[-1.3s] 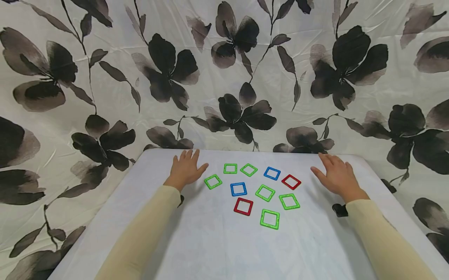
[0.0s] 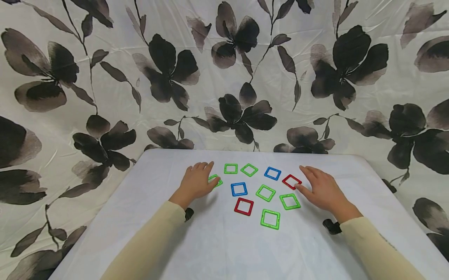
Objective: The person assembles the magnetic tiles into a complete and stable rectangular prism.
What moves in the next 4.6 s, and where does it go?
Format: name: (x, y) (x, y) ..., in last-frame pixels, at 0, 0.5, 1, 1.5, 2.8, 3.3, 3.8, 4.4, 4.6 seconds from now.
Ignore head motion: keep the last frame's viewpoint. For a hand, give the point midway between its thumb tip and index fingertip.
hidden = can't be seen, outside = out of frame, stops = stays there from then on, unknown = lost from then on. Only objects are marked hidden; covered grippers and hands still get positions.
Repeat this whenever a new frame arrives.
green square magnetic tile: (270, 219) (270, 219) (270, 219) (270, 219) (268, 218) (267, 216) (264, 213) (263, 207) (262, 207)
left hand: (210, 170) (217, 178) (225, 188) (232, 197) (243, 208) stops
right hand: (292, 176) (280, 184) (272, 193) (267, 200) (259, 216) (257, 216) (254, 212) (252, 207) (251, 207)

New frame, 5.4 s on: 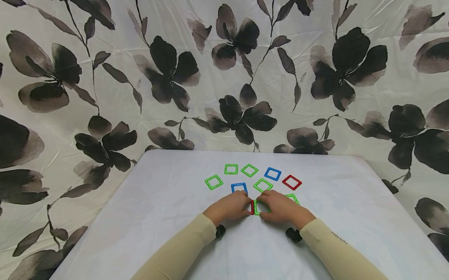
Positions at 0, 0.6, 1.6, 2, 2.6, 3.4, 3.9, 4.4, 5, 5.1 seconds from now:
blue square magnetic tile: (239, 189) (239, 189) (243, 189) (244, 189) (242, 188) (240, 187) (237, 191) (234, 195) (236, 197) (236, 198)
left hand: (244, 208) (244, 207) (238, 190) (239, 189) (238, 188) (237, 187) (234, 192) (231, 196) stops

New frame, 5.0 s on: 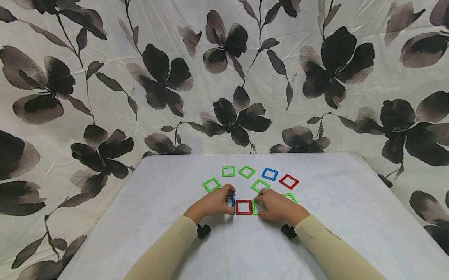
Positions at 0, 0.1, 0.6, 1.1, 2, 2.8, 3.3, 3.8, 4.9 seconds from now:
green square magnetic tile: (290, 198) (290, 198) (290, 198) (290, 198) (290, 198) (290, 198) (284, 202) stops
right hand: (248, 206) (248, 207) (248, 206) (248, 206) (254, 207) (270, 205) (281, 207) stops

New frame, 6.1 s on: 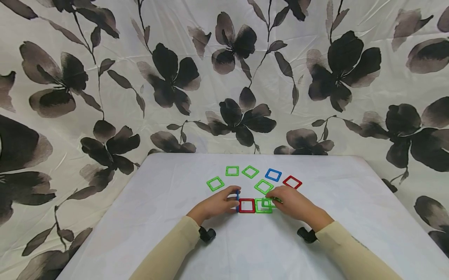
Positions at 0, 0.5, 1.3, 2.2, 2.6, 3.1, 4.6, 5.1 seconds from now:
green square magnetic tile: (270, 202) (266, 205) (263, 211) (249, 209) stops
right hand: (262, 200) (255, 203) (253, 204) (242, 206) (239, 204) (238, 203) (242, 202) (255, 194)

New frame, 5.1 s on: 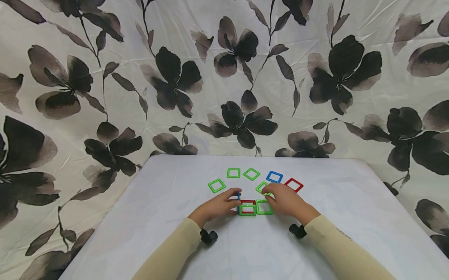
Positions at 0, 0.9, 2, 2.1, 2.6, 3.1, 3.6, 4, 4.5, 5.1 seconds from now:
red and green square magnetic tile: (294, 185) hidden (289, 186) (288, 187) (290, 188) (288, 192) (286, 196) (284, 201) (281, 207) (277, 209)
right hand: (256, 196) (277, 187) (283, 190) (284, 191) (285, 191) (284, 191) (280, 193) (278, 198) (274, 203) (270, 205)

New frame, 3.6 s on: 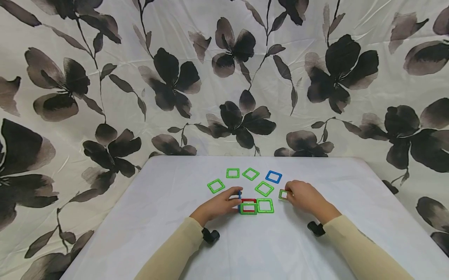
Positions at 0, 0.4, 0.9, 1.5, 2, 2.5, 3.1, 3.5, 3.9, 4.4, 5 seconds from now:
green square magnetic tile: (248, 208) (248, 208) (248, 208) (248, 208) (248, 208) (248, 208) (248, 208) (248, 208) (248, 207) (244, 205) (240, 203)
red and green square magnetic tile: (285, 195) (283, 200) (280, 206) (276, 209) (268, 209) (265, 209) (265, 209) (265, 209) (265, 211) (259, 216) (247, 218)
right hand: (279, 193) (277, 197) (273, 202) (269, 205) (262, 205) (259, 206) (259, 205) (259, 206) (258, 207) (250, 210) (239, 211)

